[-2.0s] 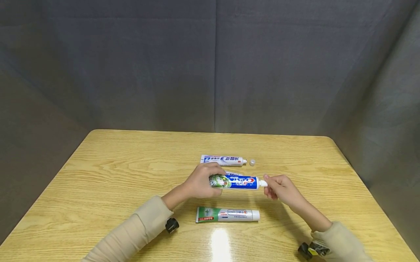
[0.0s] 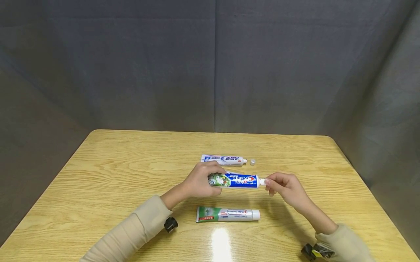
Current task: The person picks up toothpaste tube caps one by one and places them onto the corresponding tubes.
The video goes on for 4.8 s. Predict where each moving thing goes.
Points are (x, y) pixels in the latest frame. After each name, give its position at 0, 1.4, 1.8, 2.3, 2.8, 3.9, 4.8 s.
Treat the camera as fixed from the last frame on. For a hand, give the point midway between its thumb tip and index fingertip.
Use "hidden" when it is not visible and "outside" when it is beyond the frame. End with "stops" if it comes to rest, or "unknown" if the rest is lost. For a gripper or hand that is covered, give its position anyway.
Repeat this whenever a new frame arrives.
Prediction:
blue and green Crest toothpaste tube: (233, 180) (233, 181) (233, 181) (233, 181) (233, 182) (232, 183) (226, 190)
white Crest toothpaste cap: (262, 182) (263, 182) (264, 182) (263, 182) (264, 184) (263, 185) (256, 191)
left hand: (224, 179) (223, 180) (224, 180) (223, 180) (224, 180) (223, 181) (216, 187)
right hand: (263, 179) (262, 180) (262, 180) (262, 180) (263, 181) (260, 183) (255, 189)

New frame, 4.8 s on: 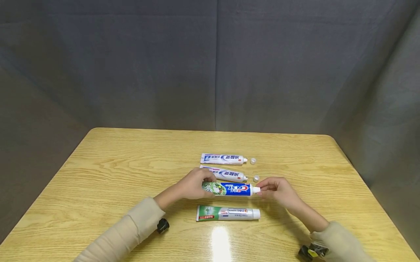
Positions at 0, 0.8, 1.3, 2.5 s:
left hand: (216, 186) (216, 188) (213, 179) (219, 169)
right hand: (256, 188) (253, 192) (257, 188) (254, 177)

